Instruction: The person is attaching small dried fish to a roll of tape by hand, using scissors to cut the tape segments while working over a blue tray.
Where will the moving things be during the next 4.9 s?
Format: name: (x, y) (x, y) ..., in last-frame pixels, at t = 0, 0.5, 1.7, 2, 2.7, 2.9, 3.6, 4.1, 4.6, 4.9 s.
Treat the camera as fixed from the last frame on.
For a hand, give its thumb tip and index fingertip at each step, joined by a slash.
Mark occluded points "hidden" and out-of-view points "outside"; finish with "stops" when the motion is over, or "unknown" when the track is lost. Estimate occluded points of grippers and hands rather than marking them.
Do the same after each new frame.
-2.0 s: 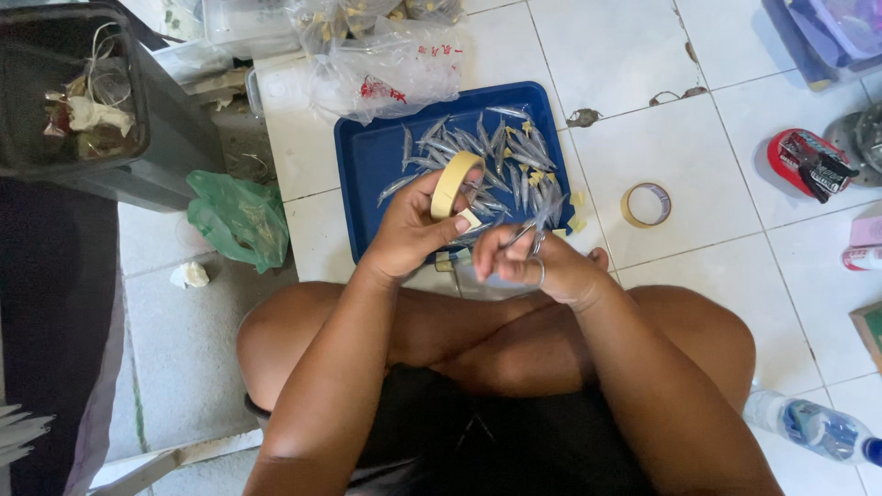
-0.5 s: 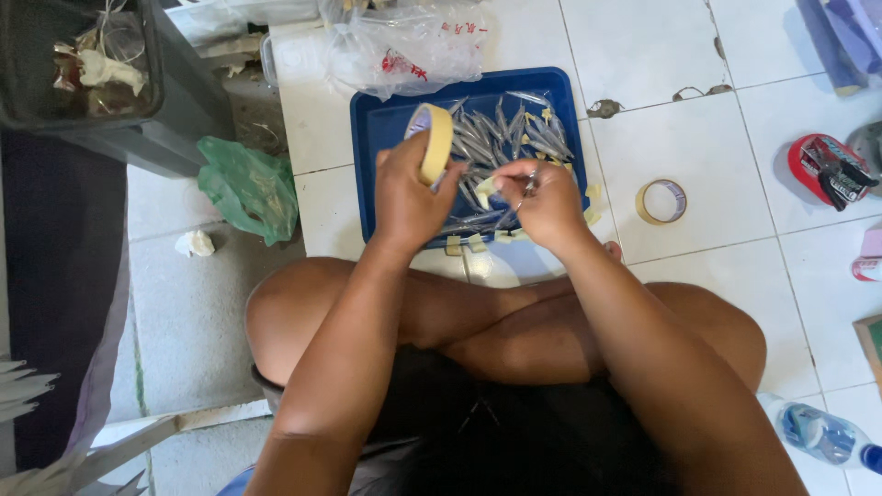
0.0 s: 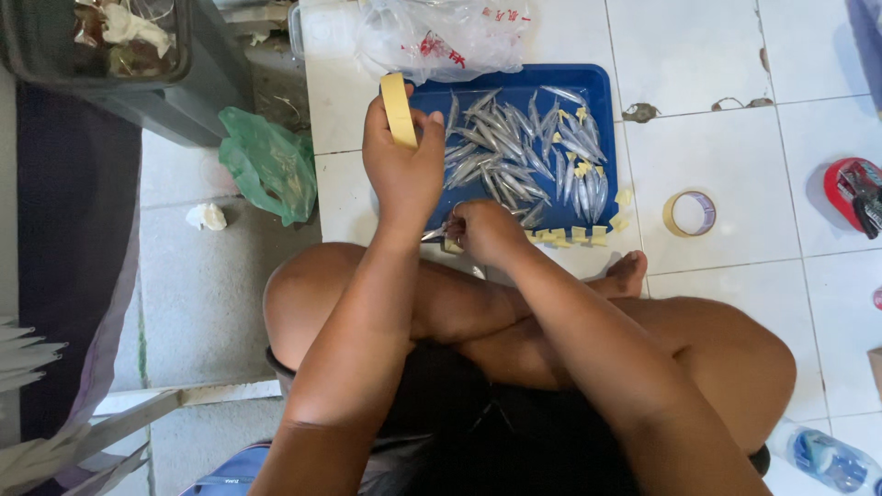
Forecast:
yellow masking tape roll: (398, 112) (402, 110) (517, 160) (542, 175) (546, 169) (537, 164) (524, 162) (528, 158) (555, 183) (556, 184)
small metal scissors: (440, 234) (448, 225) (594, 214) (614, 212) (585, 231) (563, 246) (535, 252) (600, 238) (574, 237) (571, 237)
left hand: (434, 116)/(412, 91) (436, 116)/(417, 91) (532, 195)/(534, 178) (554, 220)/(556, 203) (547, 207)/(565, 174) (529, 189)/(559, 153) (524, 193)/(540, 148) (534, 186)/(544, 154) (541, 209)/(564, 174) (543, 212)/(566, 178)
right hand: (458, 232)/(451, 231) (465, 233)/(462, 234) (561, 205)/(566, 200) (575, 188)/(584, 179) (576, 200)/(578, 202) (558, 216)/(559, 217) (535, 225)/(541, 223) (561, 238)/(562, 241) (613, 258)/(559, 308) (612, 253)/(561, 309)

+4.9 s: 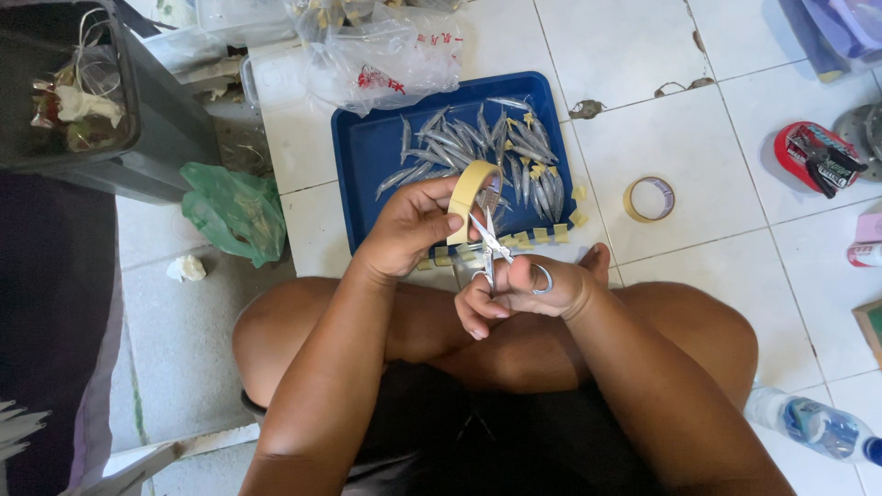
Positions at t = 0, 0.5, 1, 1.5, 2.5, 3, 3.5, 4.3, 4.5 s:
yellow masking tape roll: (474, 197) (479, 202) (489, 211) (478, 215) (437, 203) (318, 148) (299, 145) (308, 131) (336, 137)
small metal scissors: (493, 245) (494, 247) (491, 254) (484, 261) (480, 228) (452, 217) (383, 261) (400, 236) (444, 227)
short cut piece of yellow tape: hidden hidden hidden hidden (323, 256) (304, 248) (350, 269) (338, 263) (338, 263)
left hand: (464, 225)/(484, 189) (468, 232)/(489, 198) (476, 248)/(503, 212) (468, 252)/(497, 215) (454, 235)/(464, 195) (328, 131)/(332, 127) (303, 128)/(309, 120) (329, 148)/(325, 128) (345, 148)/(343, 133)
right hand: (526, 255)/(500, 314) (530, 256)/(506, 315) (532, 250)/(511, 319) (517, 267)/(485, 349) (427, 222)/(416, 208) (414, 220)/(407, 222) (403, 261)/(380, 250) (394, 256)/(402, 224) (432, 243)/(449, 235)

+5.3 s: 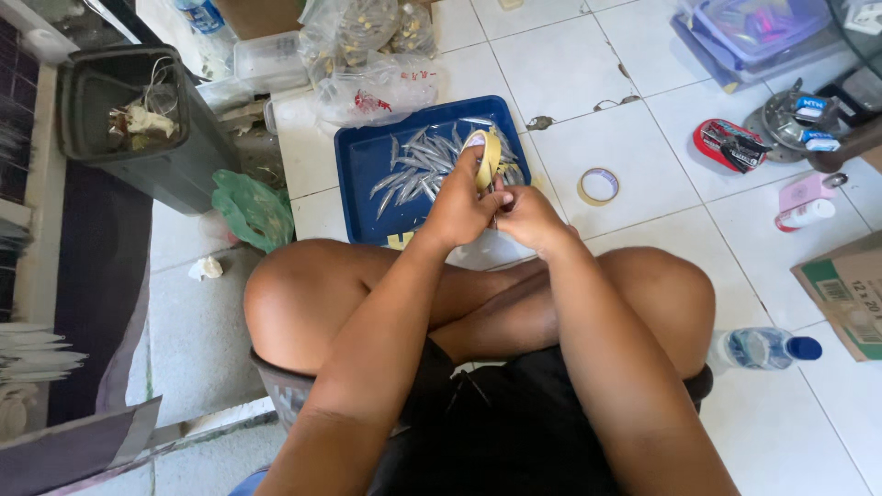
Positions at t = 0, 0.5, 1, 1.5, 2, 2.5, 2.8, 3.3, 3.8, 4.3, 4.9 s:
yellow masking tape roll: (482, 160) (457, 192) (471, 213) (483, 227) (476, 207) (472, 201) (493, 213) (499, 222) (514, 233) stops
small metal scissors: (503, 201) (516, 192) (528, 227) (539, 229) (513, 289) (536, 272) (520, 280) stops
left hand: (506, 197)/(488, 153) (469, 217)/(459, 177) (489, 245)/(479, 203) (505, 260)/(489, 267) (481, 243)/(509, 233) (469, 223)/(478, 229) (477, 235)/(493, 235) (482, 242)/(499, 244) (494, 254)/(511, 253) (490, 253)/(508, 254) (494, 259)/(511, 262)
right hand: (480, 206)/(488, 209) (495, 203)/(500, 191) (499, 220)/(498, 210) (521, 217)/(521, 215) (500, 252)/(496, 256) (490, 282)/(496, 262) (554, 314)/(502, 353) (564, 309)/(505, 357) (587, 287)/(515, 349) (600, 279)/(526, 353) (589, 308)/(516, 364)

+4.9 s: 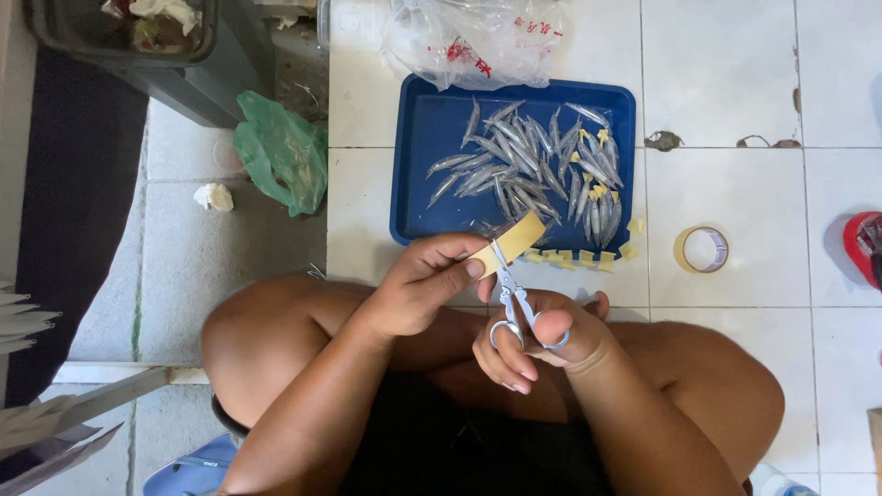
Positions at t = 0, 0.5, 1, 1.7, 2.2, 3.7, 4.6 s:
yellow masking tape roll: (511, 241) (474, 220) (461, 214) (370, 183) (334, 177) (461, 223) (463, 213)
small metal scissors: (509, 284) (536, 293) (579, 250) (499, 246) (422, 246) (558, 261) (503, 300)
short cut piece of yellow tape: (484, 260) (467, 259) (477, 258) (463, 253) (418, 258) hidden hidden
left hand: (486, 264)/(504, 268) (483, 265)/(473, 233) (488, 261)/(469, 237) (387, 200)/(373, 183) (351, 185)/(340, 178) (487, 262)/(488, 236) (468, 235)/(488, 218)
right hand: (583, 328)/(501, 379) (548, 378)/(477, 354) (519, 251)/(524, 241) (470, 249)/(488, 242) (429, 253)/(425, 241) (506, 236)/(518, 221) (485, 266)/(485, 268)

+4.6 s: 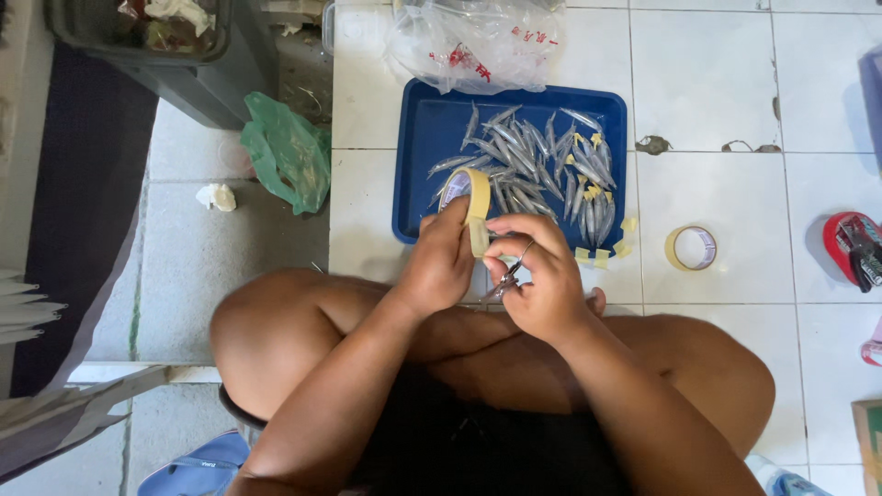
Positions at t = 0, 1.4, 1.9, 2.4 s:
yellow masking tape roll: (466, 201) (487, 217) (498, 229) (502, 230)
left hand: (470, 224)/(489, 208) (473, 245)/(506, 200) (478, 269)/(510, 226) (481, 269)/(516, 228)
right hand: (488, 249)/(488, 251) (542, 304)/(503, 349) (563, 282)/(528, 354) (546, 287)/(542, 353)

